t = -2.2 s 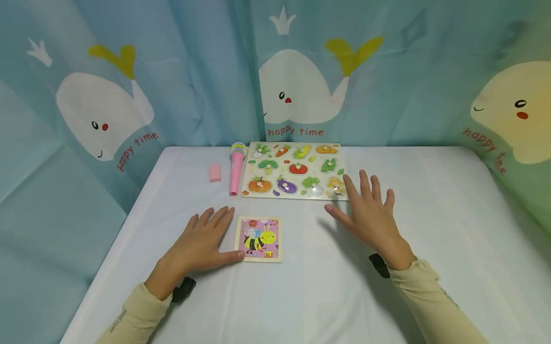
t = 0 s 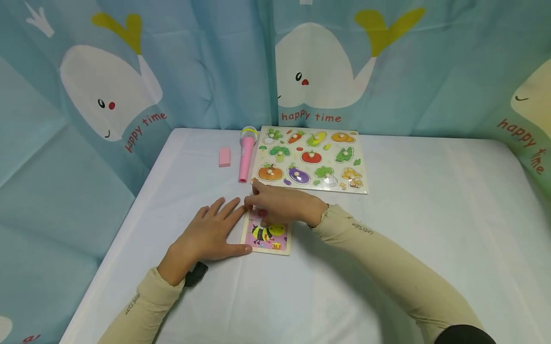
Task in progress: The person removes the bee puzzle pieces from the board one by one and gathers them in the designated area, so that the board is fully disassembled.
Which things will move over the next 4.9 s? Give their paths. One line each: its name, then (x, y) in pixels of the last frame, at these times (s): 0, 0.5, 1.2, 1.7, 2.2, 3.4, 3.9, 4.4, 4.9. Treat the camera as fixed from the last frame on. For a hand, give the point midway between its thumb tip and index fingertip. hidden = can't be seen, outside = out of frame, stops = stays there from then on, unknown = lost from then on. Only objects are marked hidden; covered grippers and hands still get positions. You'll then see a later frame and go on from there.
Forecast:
pink corner jigsaw piece: (256, 217) (256, 215) (254, 214) (284, 209) (311, 207) (372, 206) (372, 203) hidden hidden
right hand: (263, 219) (264, 217) (264, 210) (295, 205) (325, 202) (383, 200) (383, 198) (366, 193) (338, 196)

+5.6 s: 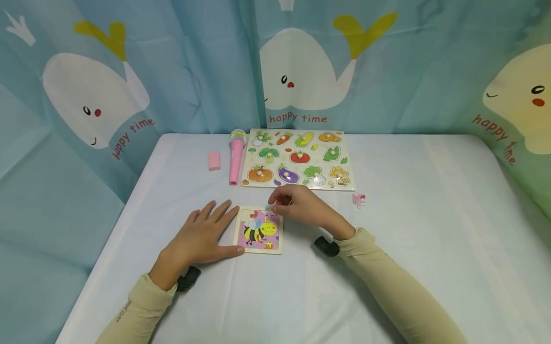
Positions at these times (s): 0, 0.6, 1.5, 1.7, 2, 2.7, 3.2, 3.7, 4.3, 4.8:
pink jigsaw piece with red mark: (259, 215) (259, 215) (258, 214) (256, 214) (261, 212) (297, 205) (327, 199) (354, 196) (371, 199) (377, 200)
right hand: (283, 208) (267, 219) (268, 211) (269, 211) (275, 209) (312, 203) (342, 196) (368, 192) (383, 194) (390, 195)

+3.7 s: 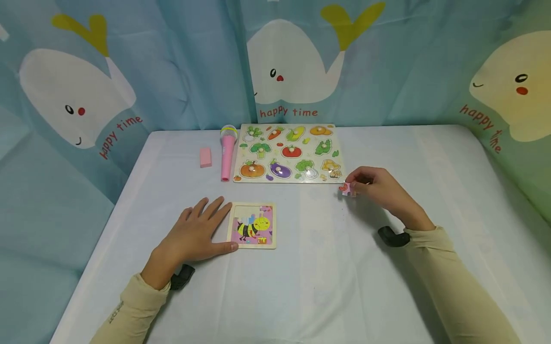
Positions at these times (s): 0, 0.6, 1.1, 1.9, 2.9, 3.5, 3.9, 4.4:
pink jigsaw piece with red mark: (346, 189) (362, 191) (368, 192) hidden (371, 195) stops
right hand: (360, 185) (375, 187) (381, 187) (354, 181) (290, 197) (273, 217) stops

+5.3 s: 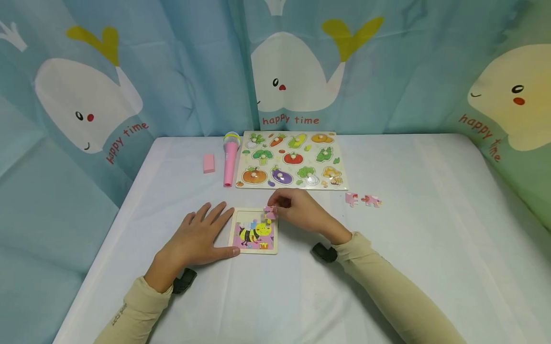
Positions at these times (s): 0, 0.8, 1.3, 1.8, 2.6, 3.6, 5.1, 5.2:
pink jigsaw piece with yellow tab: (269, 213) (303, 210) (332, 206) (360, 199) (393, 200) hidden (390, 201) (390, 201)
right hand: (283, 210) (317, 206) (345, 201) (373, 191) (405, 193) (381, 189) (291, 213) (285, 215)

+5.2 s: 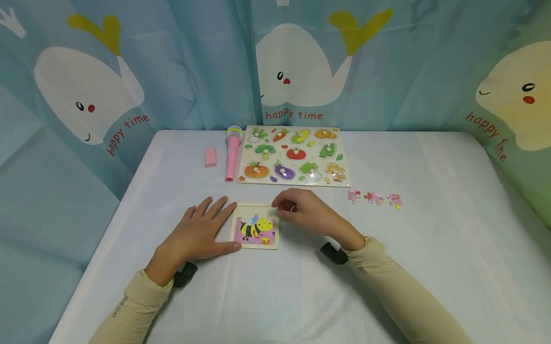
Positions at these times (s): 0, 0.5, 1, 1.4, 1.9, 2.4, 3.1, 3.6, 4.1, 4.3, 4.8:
jigsaw piece with bee tail: (243, 226) (243, 226) (243, 225) (243, 226) (244, 225) (244, 225) (250, 223) (270, 218) (295, 212) (306, 209) (325, 205)
right hand: (287, 212) (267, 219) (259, 224) (258, 224) (257, 224) (257, 222) (264, 217) (285, 215) (311, 208) (322, 205) (340, 202)

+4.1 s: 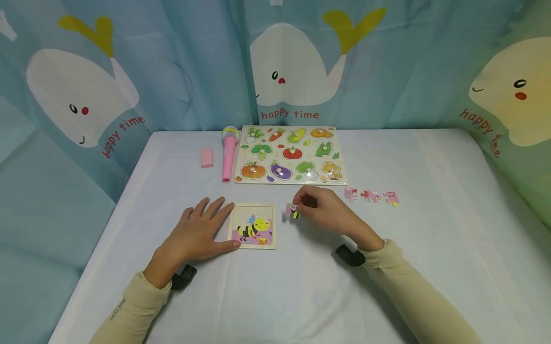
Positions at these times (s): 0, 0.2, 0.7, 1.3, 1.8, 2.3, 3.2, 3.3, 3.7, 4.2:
jigsaw piece with bee tail: (292, 211) (303, 208) (322, 204) (346, 202) (354, 210) (353, 210) hidden hidden hidden (354, 211)
right hand: (307, 207) (319, 204) (337, 201) (360, 198) (368, 206) (366, 207) (338, 207) (334, 208) (313, 212) (285, 217)

